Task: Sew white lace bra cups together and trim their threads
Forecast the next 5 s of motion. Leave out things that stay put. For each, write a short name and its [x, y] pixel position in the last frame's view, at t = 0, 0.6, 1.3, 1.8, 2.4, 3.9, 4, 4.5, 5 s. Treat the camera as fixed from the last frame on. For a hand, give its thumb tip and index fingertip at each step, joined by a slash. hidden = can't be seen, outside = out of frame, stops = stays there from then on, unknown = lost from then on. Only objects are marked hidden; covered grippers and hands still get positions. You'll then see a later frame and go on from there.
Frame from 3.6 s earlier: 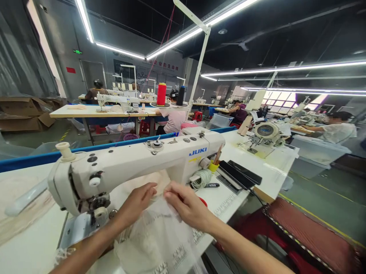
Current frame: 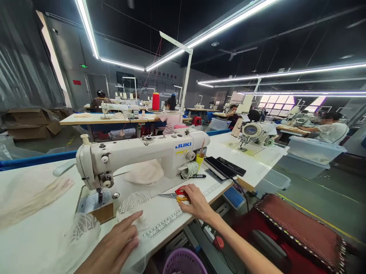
white lace bra cup: [79, 236] [79, 236] [79, 236] [79, 236] [91, 249] [100, 247] [100, 246] [103, 243] [109, 231]
sheer white mesh piece: [137, 247] outside outside outside [163, 202] [160, 199] stops
left hand: [136, 244]/[138, 243] outside outside [123, 256]/[129, 258] outside/[53, 266] [74, 217]/[82, 211] [74, 216]/[83, 213] [87, 213]/[93, 213] [93, 202]/[97, 204]
right hand: [182, 202]/[180, 193] outside outside [137, 244]/[141, 251] [159, 185]/[159, 184] [94, 212]/[86, 217] [95, 212]/[87, 217] [94, 222]/[97, 217] [106, 207]/[109, 206]

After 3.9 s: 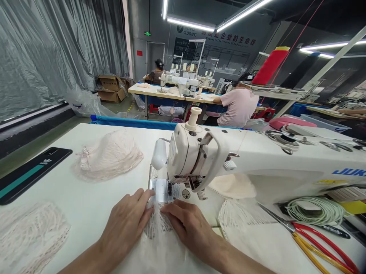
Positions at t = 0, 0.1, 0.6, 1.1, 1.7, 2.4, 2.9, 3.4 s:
white lace bra cup: [157, 228] [157, 228] [163, 228] [167, 215] [169, 212] [167, 214] [168, 216] [168, 212]
left hand: [148, 206]/[154, 200] [148, 205]/[155, 203] [161, 209]/[166, 212] [166, 195]/[169, 199] [185, 266]/[173, 251] [167, 234]/[173, 241] [166, 240]/[171, 239] [170, 248]/[175, 241]
right hand: [169, 213]/[160, 214] [169, 213]/[160, 214] [170, 229]/[173, 224] [178, 209]/[183, 210] [180, 243]/[183, 244] [180, 238]/[179, 240] [183, 241]/[181, 251] [175, 264]/[186, 257]

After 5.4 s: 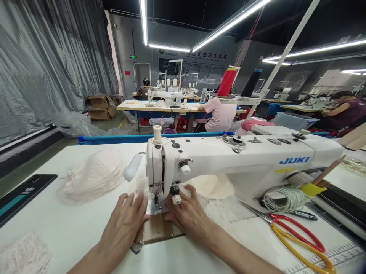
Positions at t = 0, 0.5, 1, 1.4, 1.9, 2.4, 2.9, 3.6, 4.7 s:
white lace bra cup: [150, 196] [124, 264] outside hidden hidden hidden outside outside outside
left hand: [145, 214]/[147, 203] [127, 231]/[127, 222] outside unknown
right hand: [163, 215]/[168, 210] [131, 258]/[142, 233] outside unknown

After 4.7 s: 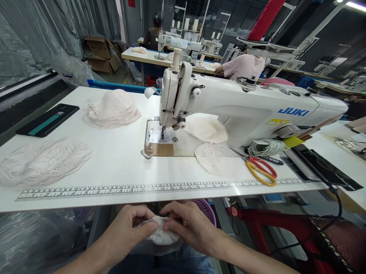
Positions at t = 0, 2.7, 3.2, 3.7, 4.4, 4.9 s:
white lace bra cup: [160, 232] [159, 130] [159, 132] [158, 130] [156, 130] [156, 127]
right hand: [162, 226]/[162, 219] [171, 146]/[167, 142] [169, 148]/[168, 145] [169, 147]/[168, 143] [166, 152]/[166, 141] [166, 150]/[166, 143]

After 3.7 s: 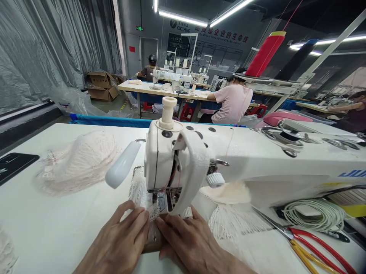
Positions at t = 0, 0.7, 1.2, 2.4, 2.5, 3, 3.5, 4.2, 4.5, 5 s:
white lace bra cup: [143, 198] [142, 194] [140, 193] [145, 204] [145, 204] [144, 201] [141, 189] [139, 194] [135, 190] [128, 246]
left hand: [147, 223]/[153, 227] [144, 221]/[143, 233] [152, 225]/[146, 230] [158, 247]/[150, 242] [158, 247]/[150, 242] [158, 240]/[159, 229] [152, 220]/[158, 215] [160, 236]/[159, 225] [144, 202]/[150, 206] [121, 251]/[105, 269]
right hand: [160, 246]/[159, 222] [155, 255]/[156, 218] [154, 254]/[156, 225] [158, 250]/[157, 232] [159, 250]/[157, 233] [159, 248]/[158, 234] [160, 227]/[159, 217] [160, 233]/[160, 222] [159, 231]/[160, 222] outside/[144, 228]

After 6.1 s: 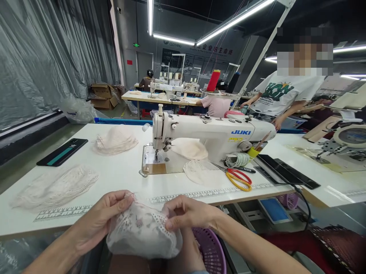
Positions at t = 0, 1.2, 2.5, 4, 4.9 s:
white lace bra cup: [144, 232] [137, 189] [146, 163] [135, 166] [133, 167]
left hand: [137, 195]/[135, 207] [145, 171]/[145, 172] unknown
right hand: [167, 231]/[167, 227] [156, 179]/[160, 174] [164, 168]/[160, 169] [160, 165]/[150, 157] [155, 160]/[153, 161]

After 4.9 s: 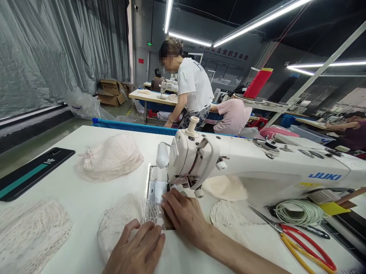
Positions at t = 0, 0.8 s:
white lace bra cup: [127, 221] [142, 203]
left hand: [158, 247]/[166, 239] [161, 207]/[170, 207]
right hand: [164, 203]/[162, 202] [182, 231]/[174, 233]

